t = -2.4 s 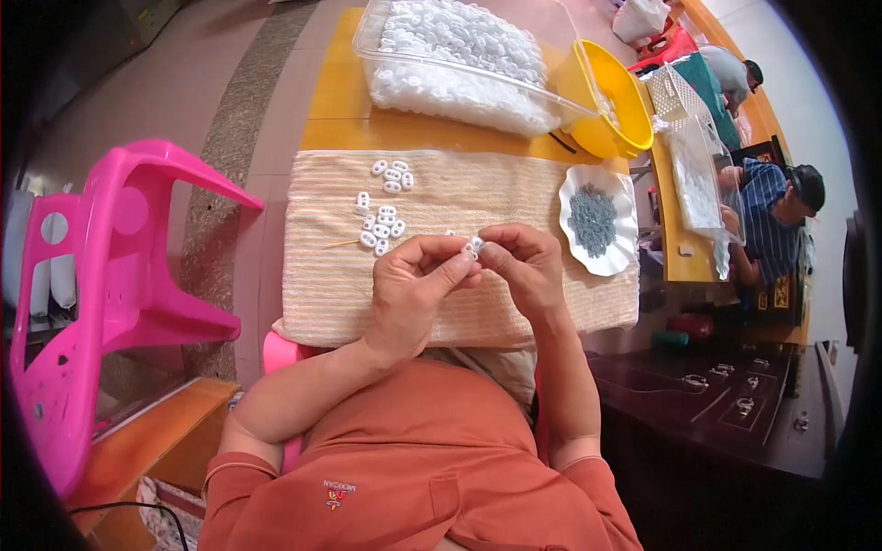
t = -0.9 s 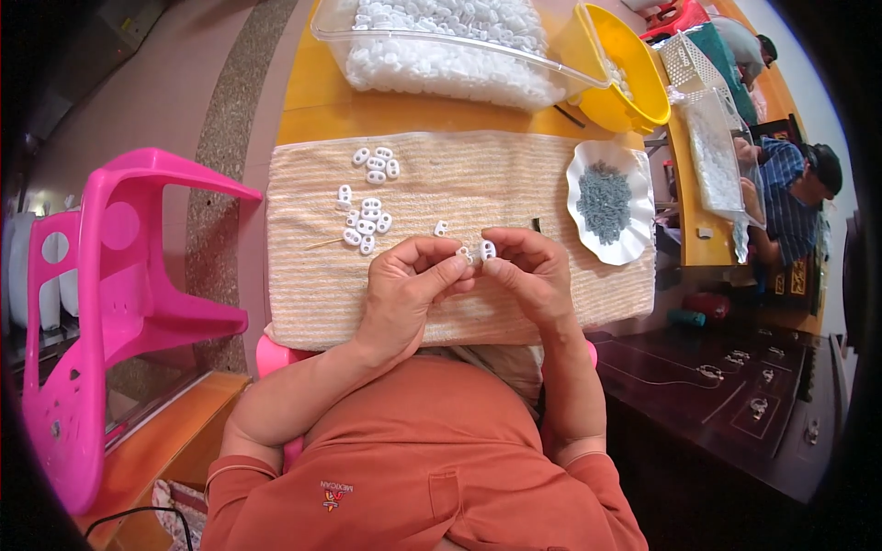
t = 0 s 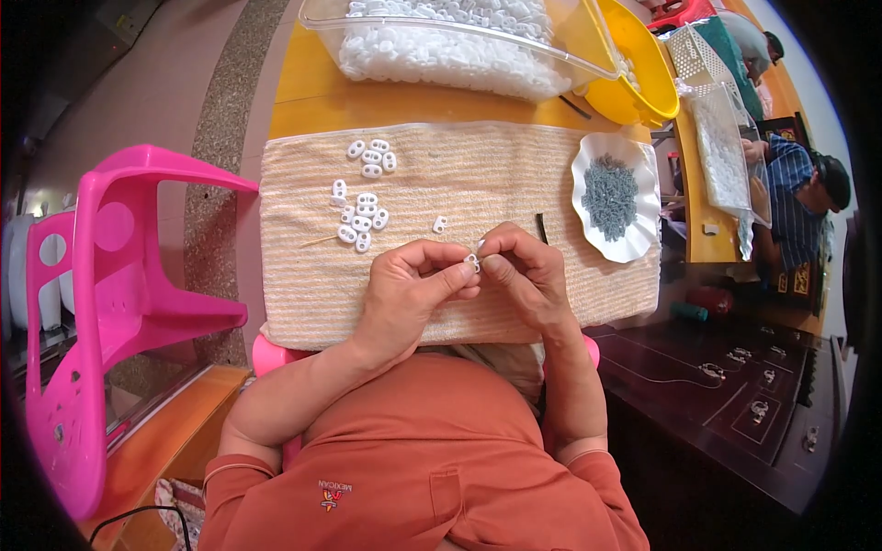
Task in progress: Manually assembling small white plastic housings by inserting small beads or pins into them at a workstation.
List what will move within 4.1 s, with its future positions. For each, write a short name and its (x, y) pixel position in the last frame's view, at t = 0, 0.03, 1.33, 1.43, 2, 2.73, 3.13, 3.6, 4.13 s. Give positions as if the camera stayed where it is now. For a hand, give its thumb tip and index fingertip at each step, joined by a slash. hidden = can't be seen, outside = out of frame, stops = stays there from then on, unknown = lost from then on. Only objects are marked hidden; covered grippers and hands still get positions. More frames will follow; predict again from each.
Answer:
white oval plastic housing: (481, 245) (481, 245) (489, 248) (487, 250) (481, 254) (478, 256) (481, 260) (484, 265) (484, 274)
left hand: (463, 267)/(466, 254) (464, 267)/(466, 255) (459, 260)/(462, 248) (460, 261)/(463, 248) (462, 263)/(464, 251) (462, 263)/(465, 251) (463, 265)/(466, 253) (469, 273)/(472, 258) (477, 279)/(466, 266)
right hand: (486, 260)/(483, 258) (486, 260)/(483, 258) (490, 262)/(486, 231) (490, 263)/(485, 231) (483, 266)/(476, 238) (482, 268)/(473, 242) (485, 271)/(475, 246) (489, 277)/(480, 253) (490, 291)/(480, 258)

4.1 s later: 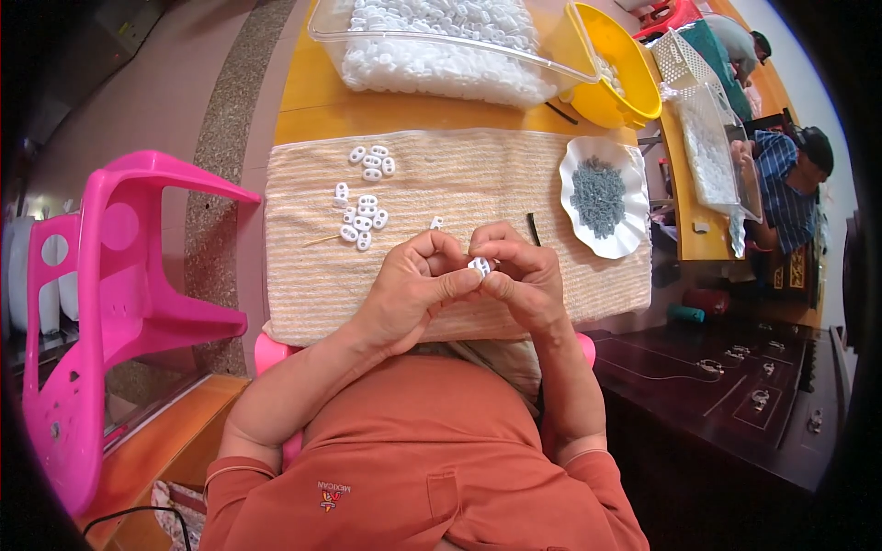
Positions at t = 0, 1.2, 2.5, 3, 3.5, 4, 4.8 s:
small white plastic insert: (436, 223) (436, 223) hidden (481, 251) (479, 256) (470, 251) (478, 257)
left hand: (473, 272)/(463, 260) (476, 270)/(471, 270) (488, 286)/(480, 284) (476, 260)/(471, 250) (478, 270)/(484, 250) (469, 260)/(473, 248) (468, 262)/(472, 253)
right hand: (486, 283)/(476, 251) (614, 146)/(615, 133) (461, 232)/(463, 223) (488, 253)/(483, 242) (491, 258)/(490, 257) (496, 264)/(492, 257) (492, 272)/(485, 260)

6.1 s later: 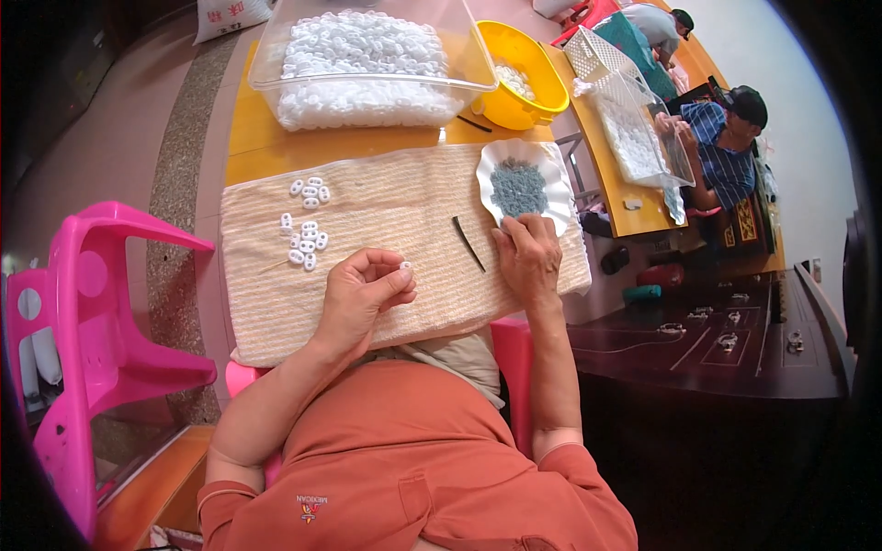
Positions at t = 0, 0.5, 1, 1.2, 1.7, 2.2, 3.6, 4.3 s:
small white plastic insert: (405, 266) (406, 267) (407, 268) (408, 268) (408, 269) (414, 271) (415, 273) (421, 277)
left hand: (405, 271)/(401, 263) (405, 271)/(401, 263) (406, 273)/(402, 265) (406, 273)/(403, 265) (406, 274)/(409, 263) (406, 274)/(410, 264) (411, 277)/(415, 269) (418, 284)/(421, 275)
right hand: (503, 233)/(508, 222) (505, 229)/(510, 224) (511, 229)/(516, 223) (514, 227)/(519, 224) (510, 231)/(510, 224) (433, 275)/(427, 265) (426, 275)/(421, 275) (428, 277)/(424, 282)

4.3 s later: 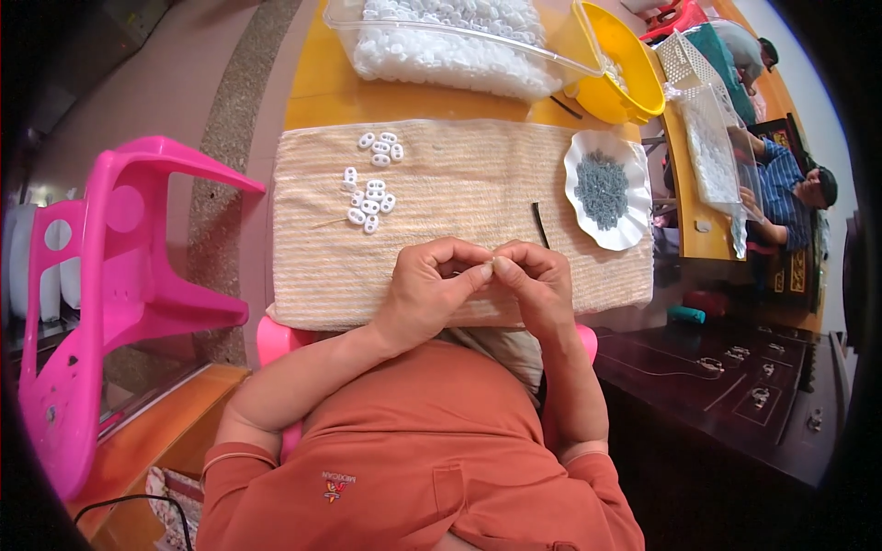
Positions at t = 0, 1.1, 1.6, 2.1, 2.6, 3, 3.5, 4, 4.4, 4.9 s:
small white plastic insert: (491, 262) (512, 286) (508, 278) (475, 237) (469, 233) (471, 236) stops
white oval plastic housing: (387, 202) (387, 203) (399, 213) (482, 219) (486, 230) (492, 229) (490, 232) stops
left hand: (486, 269)/(491, 260) (498, 302)/(501, 289) (497, 293)/(498, 281) (466, 245)/(469, 231) (463, 241)/(464, 228) (464, 240)/(466, 229) (464, 240)/(468, 231) stops
right hand: (498, 263)/(491, 267) (405, 217)/(407, 202) (411, 222)/(412, 209) (487, 225)/(482, 199) (490, 242)/(485, 214) (495, 239)/(490, 214) (494, 244)/(487, 216) stops

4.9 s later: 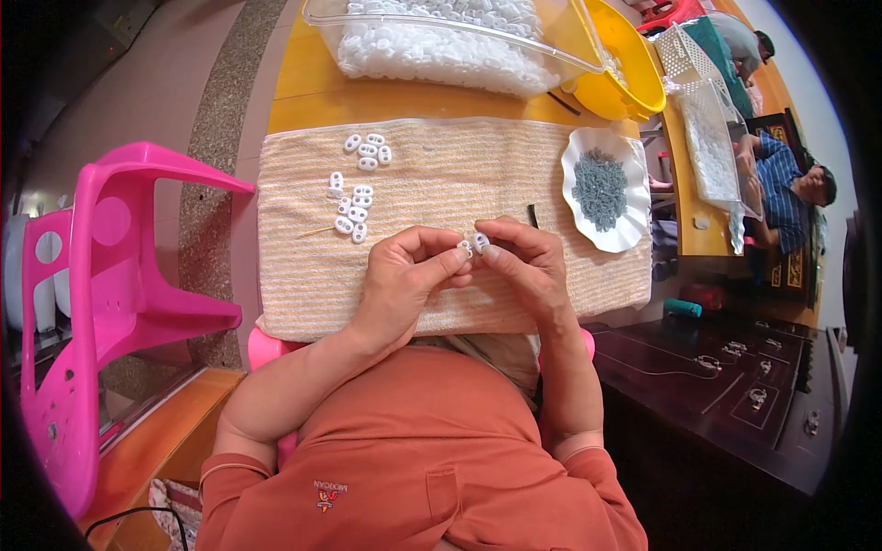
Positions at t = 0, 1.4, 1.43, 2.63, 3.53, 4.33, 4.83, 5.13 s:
white oval plastic housing: (481, 242) (477, 246) (476, 247) (476, 249) (479, 255) (481, 256) (600, 127) (644, 77)
left hand: (459, 250)/(464, 243) (462, 253)/(464, 244) (462, 254)/(464, 244) (463, 254)/(463, 245) (469, 257)/(464, 250) (471, 261)/(466, 259) (467, 250)/(469, 252) (476, 263)/(478, 260)
right hand: (489, 252)/(478, 227) (486, 255)/(475, 231) (485, 255)/(475, 232) (485, 260)/(474, 235) (489, 271)/(478, 241) (488, 273)/(482, 247) (572, 191)/(572, 179) (663, 93)/(667, 84)

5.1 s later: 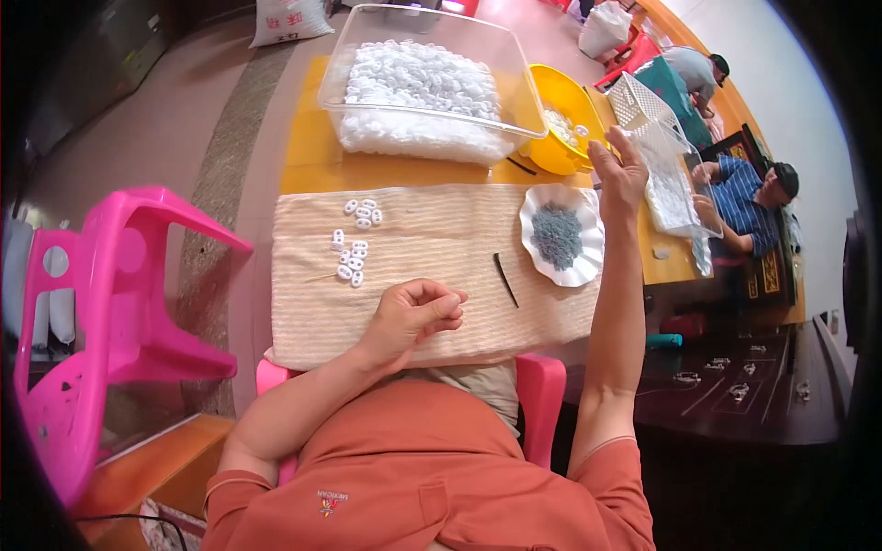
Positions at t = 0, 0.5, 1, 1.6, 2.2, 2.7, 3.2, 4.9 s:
small white plastic insert: hidden hidden hidden hidden hidden hidden (432, 266) (436, 286)
left hand: (450, 299)/(452, 298) (471, 321)/(472, 321) (472, 323)/(472, 322) (475, 328)/(473, 328) (474, 337)/(474, 331) (457, 310)/(456, 310) (423, 274)/(423, 267) (434, 291)/(436, 280)
right hand: (598, 141)/(603, 132) (412, 243)/(408, 230) (387, 231)/(381, 217) (383, 262)/(363, 259) (357, 260)/(364, 257) (370, 254)/(375, 249) (439, 269)/(432, 270) (542, 280)/(550, 261)

